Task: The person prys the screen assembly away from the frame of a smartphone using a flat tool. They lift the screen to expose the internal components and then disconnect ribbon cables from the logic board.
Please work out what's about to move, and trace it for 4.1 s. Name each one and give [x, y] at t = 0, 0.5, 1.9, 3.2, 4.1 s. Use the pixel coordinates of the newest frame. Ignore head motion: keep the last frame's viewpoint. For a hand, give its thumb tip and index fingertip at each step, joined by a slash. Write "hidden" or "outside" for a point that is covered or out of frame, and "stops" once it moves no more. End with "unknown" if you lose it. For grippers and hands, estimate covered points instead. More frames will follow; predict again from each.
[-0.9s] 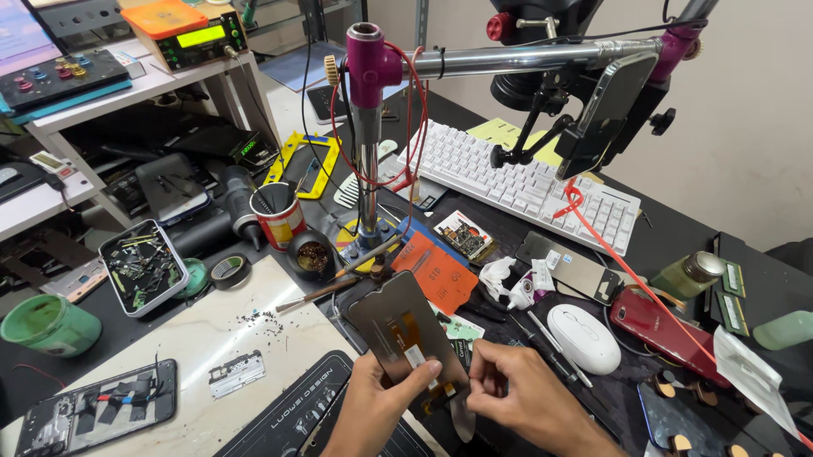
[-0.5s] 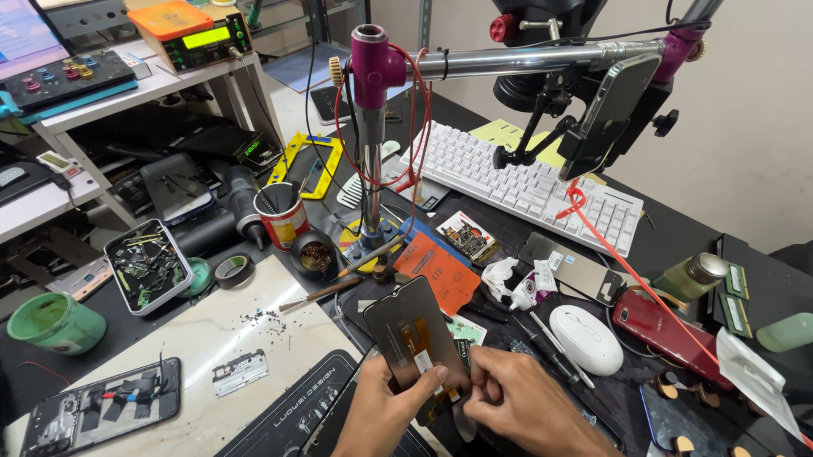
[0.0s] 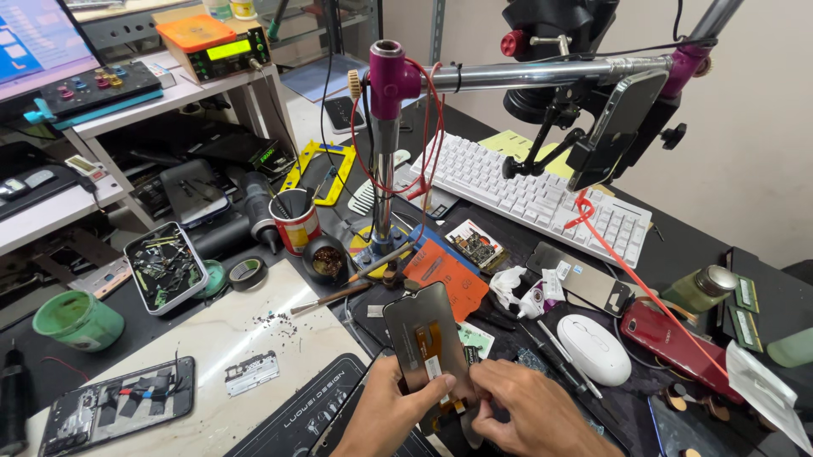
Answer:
phone screen assembly with orange ribbon cable: [428, 354] [408, 344] [419, 343] [421, 349] [407, 338]
left hand: [450, 380]/[448, 377] [431, 362]/[432, 351] [443, 369]/[445, 376] [443, 366]/[448, 359] [427, 353]/[433, 342]
right hand: [484, 411]/[488, 393] [525, 380]/[533, 364] [483, 392]/[477, 385] [487, 392]/[497, 387] [488, 380]/[477, 372]

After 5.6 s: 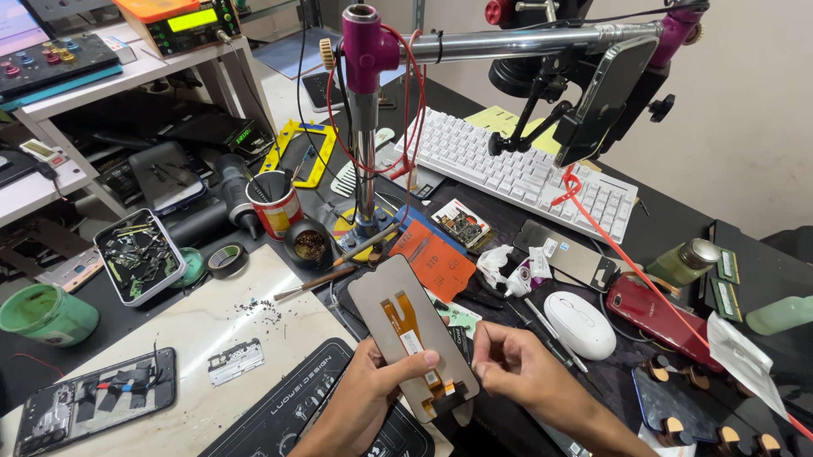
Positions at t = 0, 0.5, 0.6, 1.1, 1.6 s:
left hand: [429, 354]/[435, 340] [418, 347]/[423, 335] [416, 345]/[423, 335] [423, 354]/[430, 345] [427, 359]/[437, 357]
right hand: [474, 373]/[485, 371] [475, 352]/[501, 376] [478, 374]/[485, 376] [472, 369]/[465, 366] [466, 373]/[462, 375]

